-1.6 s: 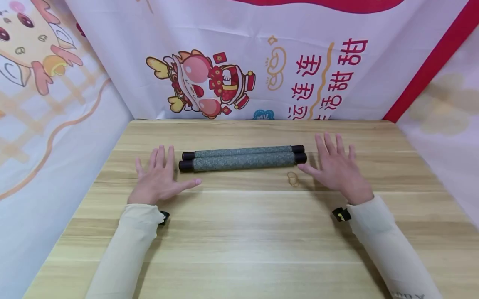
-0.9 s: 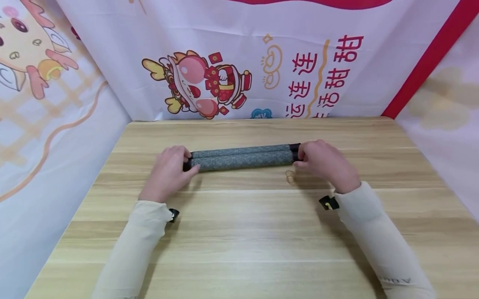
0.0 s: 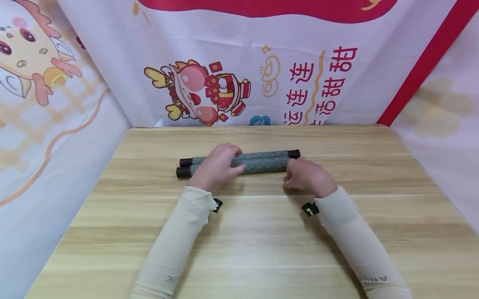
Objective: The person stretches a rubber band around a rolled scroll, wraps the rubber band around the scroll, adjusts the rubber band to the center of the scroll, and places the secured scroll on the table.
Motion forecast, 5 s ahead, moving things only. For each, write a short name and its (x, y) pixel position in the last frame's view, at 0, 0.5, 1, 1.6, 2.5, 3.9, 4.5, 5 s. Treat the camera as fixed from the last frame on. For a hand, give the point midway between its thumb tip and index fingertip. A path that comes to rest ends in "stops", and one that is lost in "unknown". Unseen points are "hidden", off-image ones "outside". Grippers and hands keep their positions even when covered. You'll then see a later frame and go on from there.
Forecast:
yellow rubber band: hidden hidden (275, 179) (272, 174) (264, 162) (301, 155) (304, 154) (306, 156)
left hand: (241, 161) (260, 170) (266, 174) (269, 175) (258, 160) (272, 161) (274, 160) (269, 160)
right hand: (284, 187) (280, 182) (276, 177) (268, 176) (265, 163) (300, 151) stops

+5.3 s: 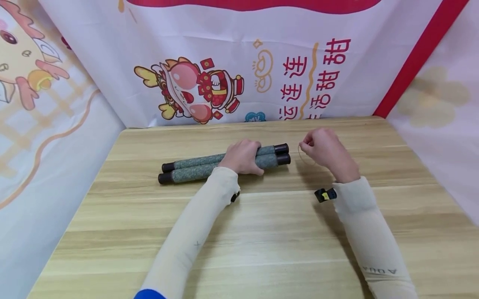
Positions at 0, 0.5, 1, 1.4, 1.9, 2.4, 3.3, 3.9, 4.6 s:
green patterned rolled scroll: (225, 164) (221, 174) (222, 178) (221, 178) (217, 178) (213, 177) (221, 183) (228, 186) (218, 183)
yellow rubber band: (301, 152) (291, 156) (287, 157) (283, 158) (277, 158) (274, 153) (279, 163) (280, 164) (268, 162)
left hand: (259, 162) (257, 172) (259, 175) (258, 173) (253, 171) (249, 165) (259, 176) (266, 183) (257, 174)
right hand: (298, 147) (289, 151) (283, 154) (280, 155) (274, 157) (274, 159) (275, 155) (274, 157) (263, 162)

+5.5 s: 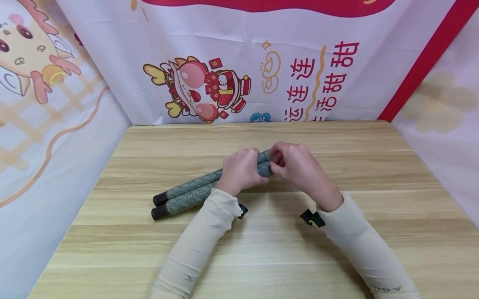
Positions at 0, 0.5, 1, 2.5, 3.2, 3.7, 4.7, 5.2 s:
green patterned rolled scroll: (221, 181) (228, 187) (221, 177) (192, 169) (206, 186) (204, 180) (225, 173) (224, 174)
yellow rubber band: (269, 160) (271, 167) (264, 159) (235, 140) (255, 161) (256, 136) (263, 156) (264, 159)
left hand: (260, 170) (269, 177) (259, 163) (228, 139) (250, 152) (238, 138) (267, 158) (272, 162)
right hand: (266, 161) (268, 158) (264, 166) (253, 173) (244, 195) (265, 150) (275, 137) (273, 144)

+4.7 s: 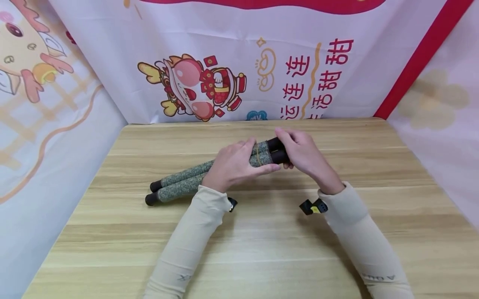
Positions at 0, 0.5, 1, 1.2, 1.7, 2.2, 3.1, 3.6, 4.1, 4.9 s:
green patterned rolled scroll: (220, 172) (219, 172) (219, 172) (220, 171) (221, 170) (224, 169) (226, 167) (227, 166) (229, 165) (233, 162)
right hand: (270, 135) (269, 142) (271, 141) (271, 141) (273, 139) (276, 137) (278, 135) (278, 133) (281, 133) (284, 130)

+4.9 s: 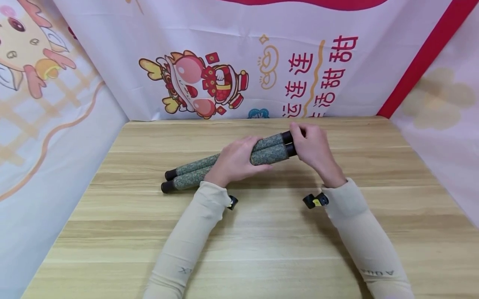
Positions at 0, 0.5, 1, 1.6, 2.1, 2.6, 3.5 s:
left hand: (265, 153) (256, 155) (252, 155) (253, 155) (257, 154) (245, 157) (244, 157)
right hand: (286, 128) (288, 128) (289, 128) (291, 128) (295, 130) (297, 128) (294, 149)

